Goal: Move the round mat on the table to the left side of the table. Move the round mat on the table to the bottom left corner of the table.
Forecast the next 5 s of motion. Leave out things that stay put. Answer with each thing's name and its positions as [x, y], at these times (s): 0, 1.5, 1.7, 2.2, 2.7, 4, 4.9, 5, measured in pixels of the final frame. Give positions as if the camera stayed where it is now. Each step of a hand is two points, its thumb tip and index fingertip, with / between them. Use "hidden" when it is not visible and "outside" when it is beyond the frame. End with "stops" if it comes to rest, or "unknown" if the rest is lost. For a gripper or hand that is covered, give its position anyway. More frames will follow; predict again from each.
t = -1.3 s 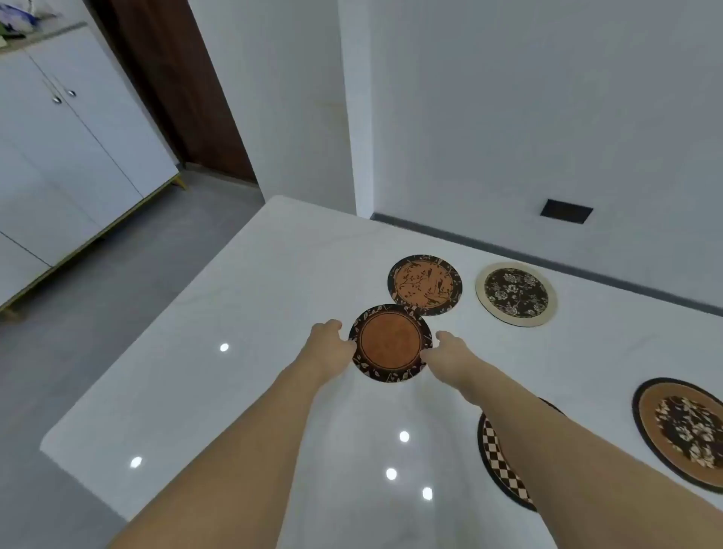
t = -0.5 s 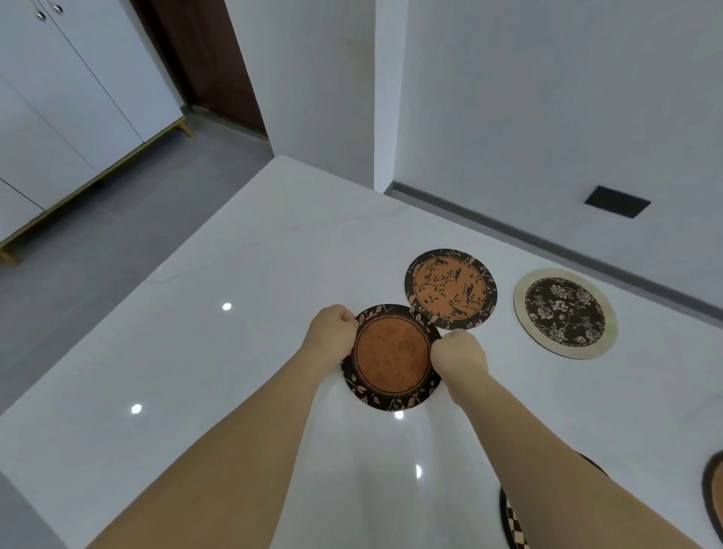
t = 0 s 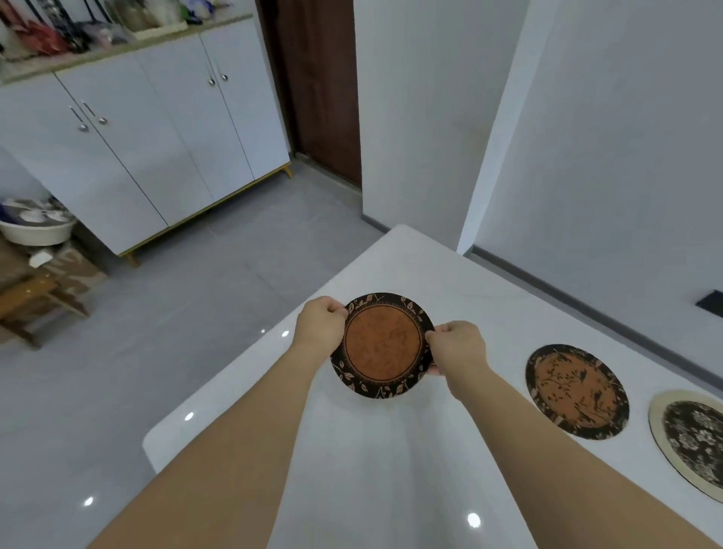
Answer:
plain brown round mat with black leafy border: [382, 344] [322, 329] [321, 329] stops
left hand: [339, 311]/[348, 316] [296, 301]/[300, 304] [297, 300]/[300, 301] [369, 303]/[357, 290] [587, 463]/[553, 426] outside outside outside
right hand: [434, 343]/[429, 341] [358, 332]/[352, 338] [359, 331]/[356, 343] [464, 336]/[472, 326] outside outside outside outside

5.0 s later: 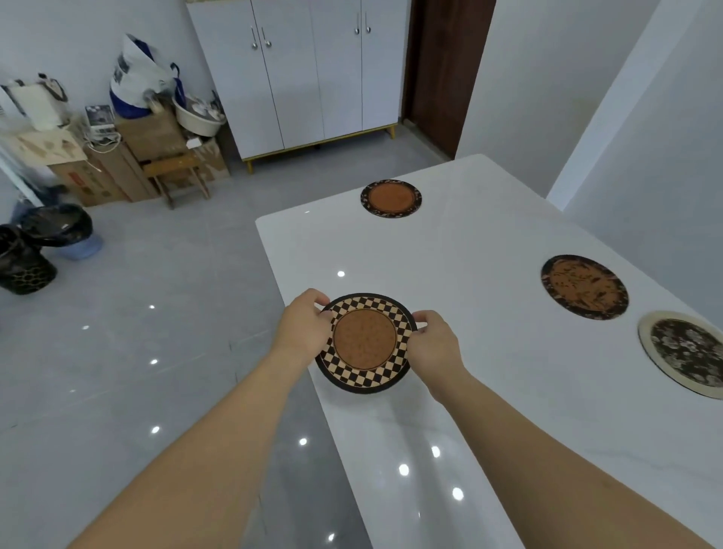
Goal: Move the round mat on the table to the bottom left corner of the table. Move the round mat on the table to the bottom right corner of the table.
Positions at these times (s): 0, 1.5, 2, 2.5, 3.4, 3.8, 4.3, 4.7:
brown round mat with checkered border: [365, 341] [348, 347] stops
left hand: [324, 309]/[327, 300] [312, 331]/[319, 318] [331, 320]/[322, 300] [536, 463]/[513, 418] outside outside outside outside
right hand: [418, 337]/[411, 315] [397, 351]/[386, 339] [445, 348]/[446, 321] outside outside outside outside outside

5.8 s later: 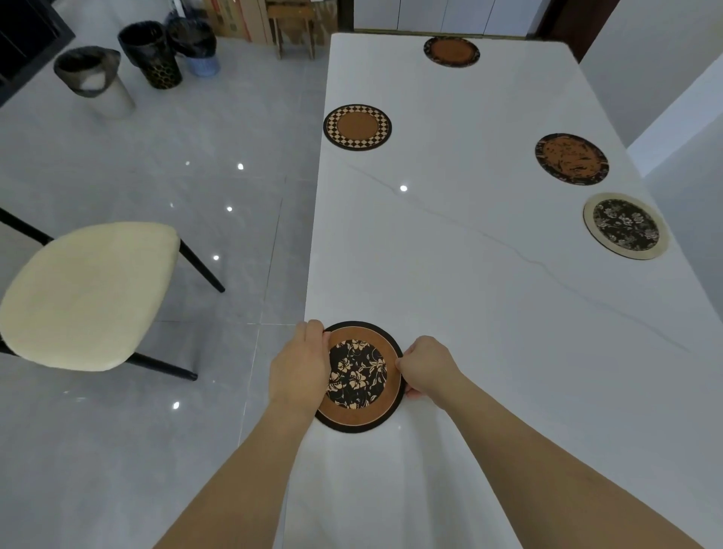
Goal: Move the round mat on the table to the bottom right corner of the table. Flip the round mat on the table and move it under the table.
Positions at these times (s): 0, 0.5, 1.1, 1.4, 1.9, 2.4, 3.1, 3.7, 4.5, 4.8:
dark floral round mat with cream border: [626, 225] [626, 225] [626, 225] [626, 225] [626, 225] [626, 225] [626, 225] [622, 227] [643, 223] [703, 252]
left hand: [326, 331]/[320, 340] [322, 339]/[316, 338] [384, 327]/[374, 311] [551, 333]/[532, 299] outside outside outside [608, 222]/[581, 216] [609, 221]/[623, 211] [653, 268]/[691, 258]
right hand: [404, 364]/[401, 372] [403, 365]/[405, 373] [495, 346]/[506, 321] [691, 373]/[692, 325] outside outside outside [637, 210]/[635, 197] [661, 204]/[652, 198] outside

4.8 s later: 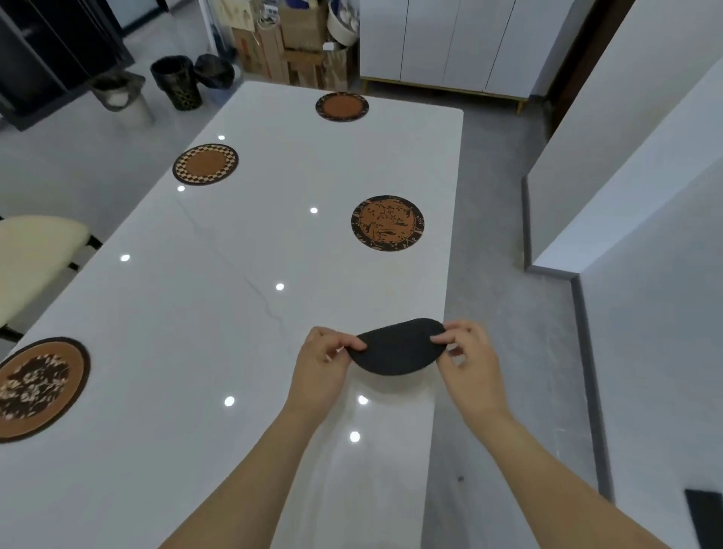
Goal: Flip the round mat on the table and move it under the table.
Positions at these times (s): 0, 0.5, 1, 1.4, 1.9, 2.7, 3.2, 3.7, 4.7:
dark floral round mat with cream border: [398, 346] [382, 447] [360, 490] [365, 475] [364, 462] [373, 459] [376, 460] [375, 459] [378, 484]
left hand: [346, 352]/[366, 348] [339, 430]/[347, 433] [308, 457]/[317, 444] [314, 436]/[322, 426] [318, 424]/[324, 417] [333, 421]/[332, 421] [332, 430]/[330, 409] [329, 451]/[326, 414] [267, 442]/[227, 416]
right hand: [441, 355]/[429, 345] [426, 453]/[421, 464] [414, 477]/[418, 499] [420, 466]/[413, 470] [418, 451]/[415, 456] [425, 443]/[430, 446] [426, 444]/[433, 444] [429, 445]/[433, 442] [355, 400]/[341, 357]

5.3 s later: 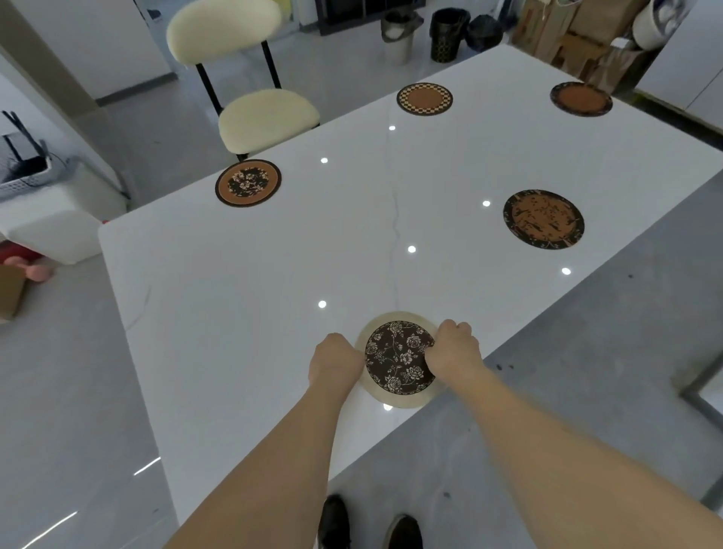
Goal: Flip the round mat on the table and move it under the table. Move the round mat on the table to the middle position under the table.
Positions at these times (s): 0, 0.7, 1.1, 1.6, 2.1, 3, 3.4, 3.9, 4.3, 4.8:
dark floral round mat with cream border: [400, 359] [392, 368] [383, 373] [369, 378] stops
left hand: [349, 359]/[347, 359] [338, 371]/[333, 369] [328, 373]/[326, 375] [313, 380]/[317, 382] [312, 383]/[315, 379] [378, 290]/[369, 256] [492, 182]/[474, 142] [526, 164]/[502, 159] [522, 211]/[498, 207] [512, 208]/[512, 217]
right hand: [436, 349]/[442, 338] [434, 359]/[434, 343] [424, 368]/[425, 349] [412, 377]/[415, 355] [416, 375]/[415, 358] [496, 330]/[503, 288] [604, 223]/[614, 182] [628, 185]/[624, 170] [574, 202]/[582, 202] [577, 209]/[590, 202]

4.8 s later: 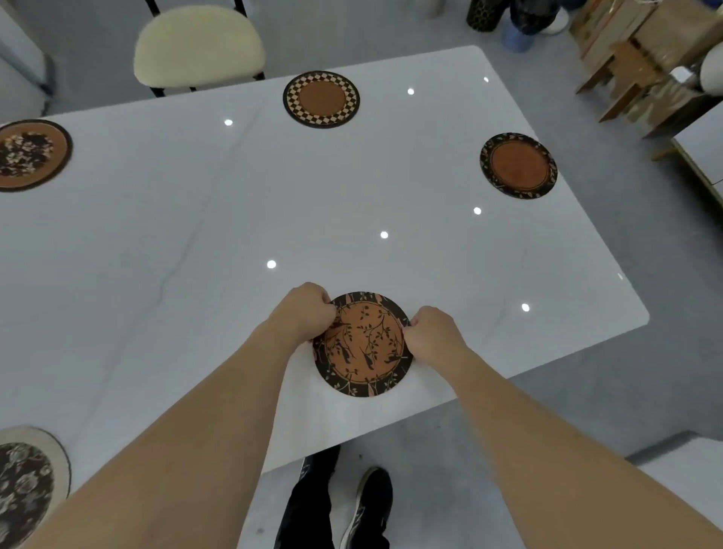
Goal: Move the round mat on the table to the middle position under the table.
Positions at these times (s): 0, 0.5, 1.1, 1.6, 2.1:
orange round mat with bird and branch pattern: [363, 343] [383, 363] [392, 362] stops
left hand: [327, 306]/[326, 317] [347, 320]/[346, 328] [357, 320]/[358, 327] [361, 316]/[361, 324] [364, 317]/[363, 325]
right hand: [412, 333]/[418, 337] [431, 347]/[433, 351] [442, 349]/[442, 353] stops

